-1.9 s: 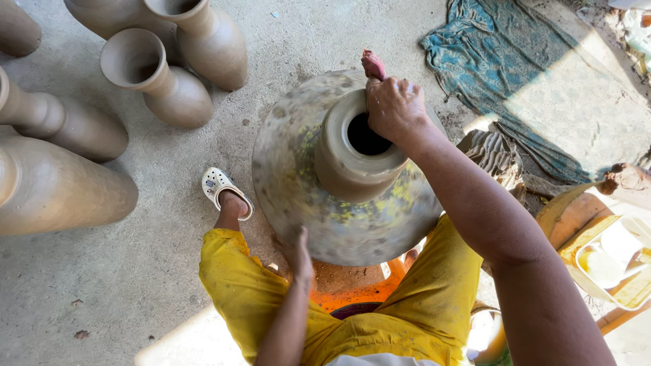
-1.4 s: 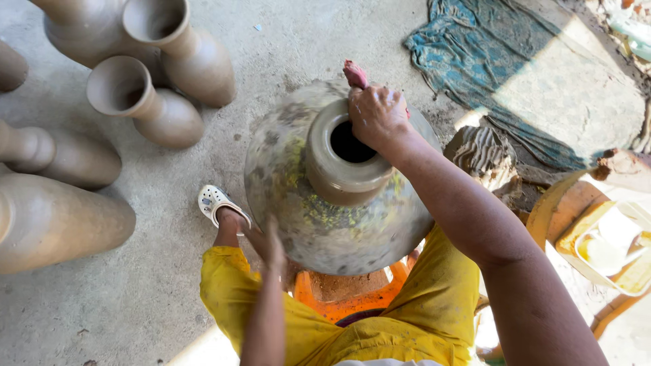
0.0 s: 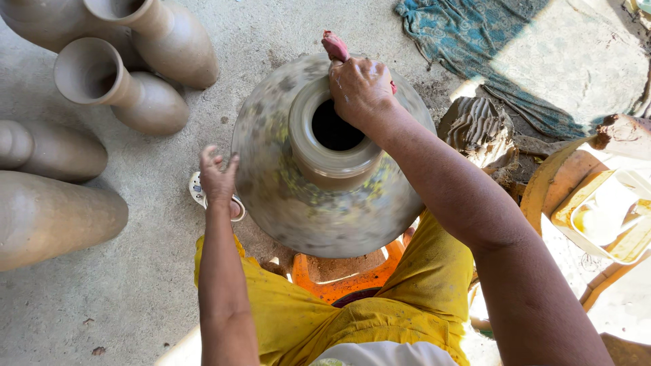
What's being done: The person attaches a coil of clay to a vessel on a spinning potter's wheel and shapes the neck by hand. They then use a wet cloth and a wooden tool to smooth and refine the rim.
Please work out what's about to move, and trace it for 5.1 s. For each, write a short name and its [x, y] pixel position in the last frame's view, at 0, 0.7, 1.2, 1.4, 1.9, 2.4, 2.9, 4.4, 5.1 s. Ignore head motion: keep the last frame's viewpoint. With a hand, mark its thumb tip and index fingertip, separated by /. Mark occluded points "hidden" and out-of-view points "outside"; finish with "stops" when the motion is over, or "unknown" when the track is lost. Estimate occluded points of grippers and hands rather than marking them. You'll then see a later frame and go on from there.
left hand: [245, 160]/[223, 154] [379, 270]/[372, 258] [319, 232]/[325, 225] [232, 164]/[222, 156] [379, 271]/[375, 260] [378, 273]/[371, 263] [379, 275]/[371, 264] [238, 190]/[226, 196] [325, 231]/[331, 228]
right hand: [344, 91]/[346, 73] [343, 96]/[346, 88] [345, 94]/[349, 81] stops

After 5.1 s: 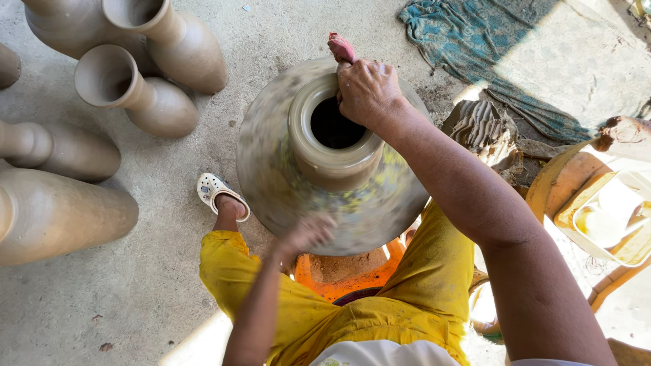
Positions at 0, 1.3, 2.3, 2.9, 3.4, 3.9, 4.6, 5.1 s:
pink wet cloth: [342, 49] [335, 46] [333, 49] [332, 44] [335, 45] [336, 43] [339, 45] [337, 35]
left hand: [329, 229]/[335, 227] [383, 274]/[377, 263] [303, 198]/[303, 191] [386, 273]/[385, 267] [350, 250]/[352, 245] [276, 213]/[252, 225] [361, 261]/[366, 255] [313, 234]/[304, 228]
right hand: [344, 94]/[355, 80] [343, 91]/[352, 72] [344, 90]/[349, 68] [343, 89]/[351, 69] [344, 89]/[352, 70] [345, 86]/[353, 70] [344, 90]/[354, 70] [350, 78]/[353, 66]

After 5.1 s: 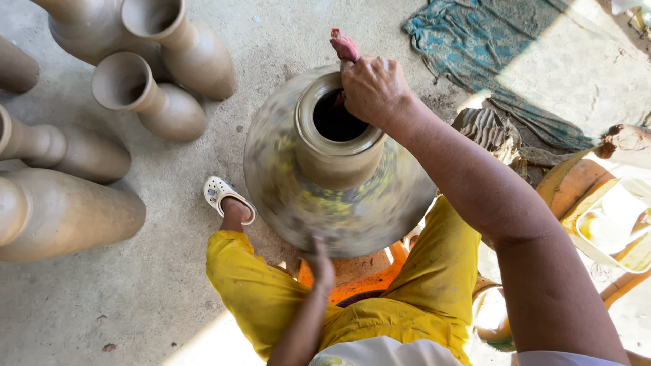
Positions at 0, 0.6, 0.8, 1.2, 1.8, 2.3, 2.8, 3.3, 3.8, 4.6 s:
left hand: [316, 238]/[307, 232] [383, 279]/[377, 269] [384, 280]/[377, 270] [382, 280]/[375, 268] [254, 162]/[242, 162] [385, 276]/[381, 265] [386, 278]/[381, 268] [388, 279]/[381, 268] [374, 275]/[375, 269] [388, 272]/[385, 262]

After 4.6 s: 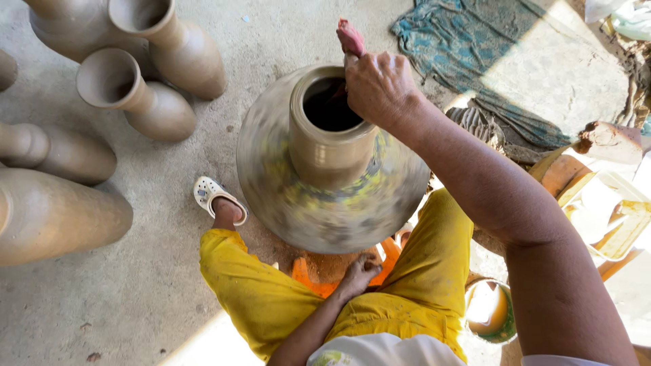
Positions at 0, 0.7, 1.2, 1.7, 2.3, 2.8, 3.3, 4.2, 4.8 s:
left hand: [380, 270]/[376, 260] [382, 273]/[377, 266] [383, 275]/[377, 267] [250, 166]/[242, 163] [382, 270]/[379, 260] [270, 175]/[272, 177] [381, 269]/[380, 260] stops

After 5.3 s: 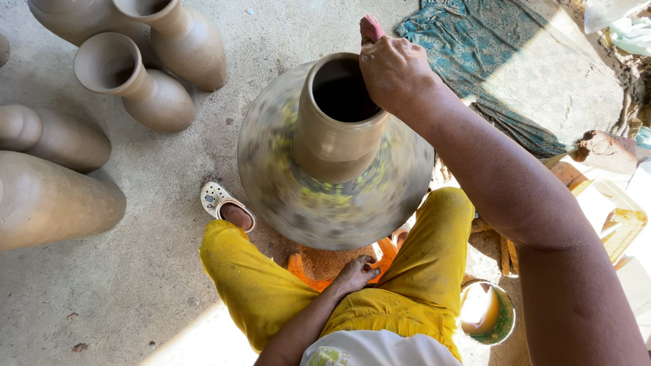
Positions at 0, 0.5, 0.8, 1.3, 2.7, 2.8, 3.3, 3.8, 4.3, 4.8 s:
pink wet cloth: [371, 29] [374, 31] [377, 29] [377, 28] outside outside [523, 261] [530, 302] [509, 260] [474, 268]
round grey potter's wheel: [336, 156] [335, 154] [334, 154] [334, 155] [319, 142] [325, 140] [334, 143] [333, 142] [329, 141] [326, 138]
wet cylindrical clay vessel: [341, 119] [343, 121] [343, 116] [341, 117] [299, 104] [306, 105] [312, 111] [310, 116] [307, 110] [299, 109]
flat wooden scraper tool: hidden hidden hidden hidden [521, 304] [521, 304] [521, 304] [521, 304] [503, 300] [489, 297]
left hand: [379, 272]/[372, 260] [378, 271]/[372, 259] [378, 270]/[372, 259] [378, 270]/[371, 258] [352, 273]/[349, 261] [354, 273]/[350, 260] [361, 276]/[353, 261] stops
right hand: [381, 75]/[380, 61] [387, 77]/[383, 67] [383, 75]/[382, 66] [386, 74]/[382, 65] outside outside [459, 272]/[460, 264] [479, 329]/[476, 324] [458, 272]/[461, 259] [453, 283]/[449, 278]

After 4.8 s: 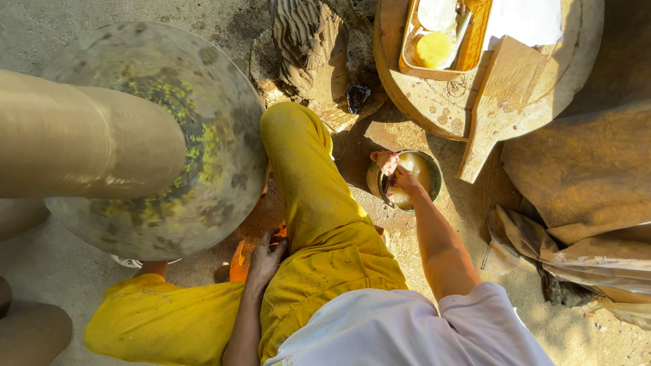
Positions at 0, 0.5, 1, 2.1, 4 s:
round grey potter's wheel: [153, 141] [156, 138] [153, 136] [173, 140] [177, 144]
wet cylindrical clay vessel: [88, 138] [98, 134] [101, 134] [107, 114] [140, 129]
flat wooden scraper tool: [398, 188] [399, 186] [408, 189] [419, 206] [121, 85]
left hand: [285, 241]/[278, 231] [284, 240]/[275, 230] [284, 239]/[269, 228] [197, 218]/[183, 212] [155, 219]/[163, 215]
right hand: [398, 176]/[395, 172] [398, 183]/[401, 185] [418, 190]/[420, 185] [434, 196]/[436, 190] [168, 88]/[153, 75]

